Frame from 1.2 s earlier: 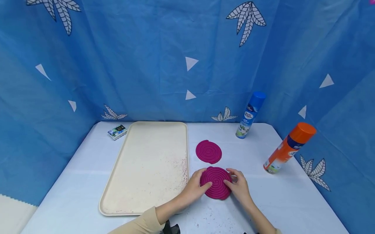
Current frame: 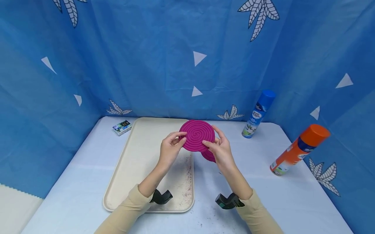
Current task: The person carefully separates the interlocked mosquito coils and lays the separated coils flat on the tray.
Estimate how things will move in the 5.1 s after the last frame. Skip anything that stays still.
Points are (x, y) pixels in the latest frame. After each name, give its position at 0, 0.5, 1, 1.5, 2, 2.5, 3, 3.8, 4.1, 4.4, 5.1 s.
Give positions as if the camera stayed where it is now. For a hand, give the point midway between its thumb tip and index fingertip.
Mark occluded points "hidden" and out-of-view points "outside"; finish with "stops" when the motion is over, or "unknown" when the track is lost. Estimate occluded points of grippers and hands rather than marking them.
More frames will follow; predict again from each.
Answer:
magenta spiral mosquito coil: (197, 135) (198, 138) (195, 137) (193, 137) (189, 136) (189, 135) (190, 134) (193, 141) (188, 137) (187, 136) (188, 143)
magenta spiral mosquito coil: (197, 135) (199, 138) (197, 137) (200, 137) (202, 136) (203, 135) (206, 135) (214, 138) (210, 135) (209, 134) (217, 135)
left hand: (186, 137) (194, 141) (194, 140) (191, 138) (180, 132) (178, 130) (178, 129) (183, 132) (177, 128) (174, 127) (179, 132)
right hand: (208, 133) (204, 135) (201, 136) (199, 139) (207, 136) (212, 134) (214, 131) (222, 129) (220, 129) (220, 129) (227, 128)

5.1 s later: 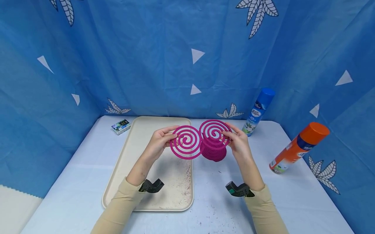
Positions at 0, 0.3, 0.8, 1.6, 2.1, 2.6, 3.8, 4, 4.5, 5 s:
magenta spiral mosquito coil: (186, 142) (186, 140) (157, 126) (149, 133) stops
magenta spiral mosquito coil: (215, 134) (218, 131) (215, 130) (203, 133) (181, 133) (176, 132) stops
magenta spiral mosquito coil: (213, 150) (213, 150) (213, 150) (213, 150) (213, 150) (213, 150) (213, 150) (212, 149) (210, 149) (200, 137)
magenta spiral mosquito coil: (213, 150) (213, 150) (213, 150) (213, 150) (213, 150) (213, 150) (213, 150) (212, 149) (210, 149) (200, 137)
left hand: (177, 131) (176, 129) (143, 124) (136, 132) (134, 131) (135, 130) (194, 139) (201, 144) (198, 143) (186, 132)
right hand: (226, 127) (229, 126) (227, 126) (214, 130) (190, 128) (183, 128) (225, 141) (225, 144) (222, 143) (214, 133)

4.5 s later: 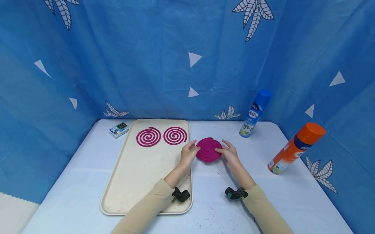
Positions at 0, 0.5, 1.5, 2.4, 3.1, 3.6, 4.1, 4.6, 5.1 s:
magenta spiral mosquito coil: (209, 150) (199, 139) (198, 139) (196, 139) (194, 140) (193, 140) (185, 138) (184, 134) (183, 133)
magenta spiral mosquito coil: (209, 150) (199, 139) (198, 139) (196, 139) (194, 140) (196, 140) (198, 138) (207, 134) (205, 134)
left hand: (197, 145) (185, 134) (192, 143) (196, 145) (195, 146) (193, 144) (180, 138) (170, 131) (169, 131)
right hand: (220, 145) (212, 135) (206, 137) (199, 141) (198, 143) (195, 145) (205, 139) (219, 131) (219, 131)

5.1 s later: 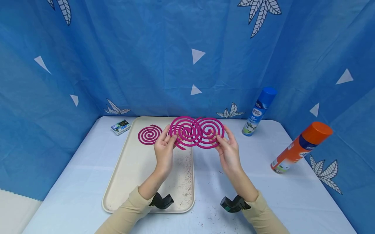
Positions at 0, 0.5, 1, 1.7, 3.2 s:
magenta spiral mosquito coil: (186, 132) (184, 132) (187, 137) (185, 132) (145, 156)
left hand: (171, 130) (170, 128) (172, 129) (173, 128) (136, 149)

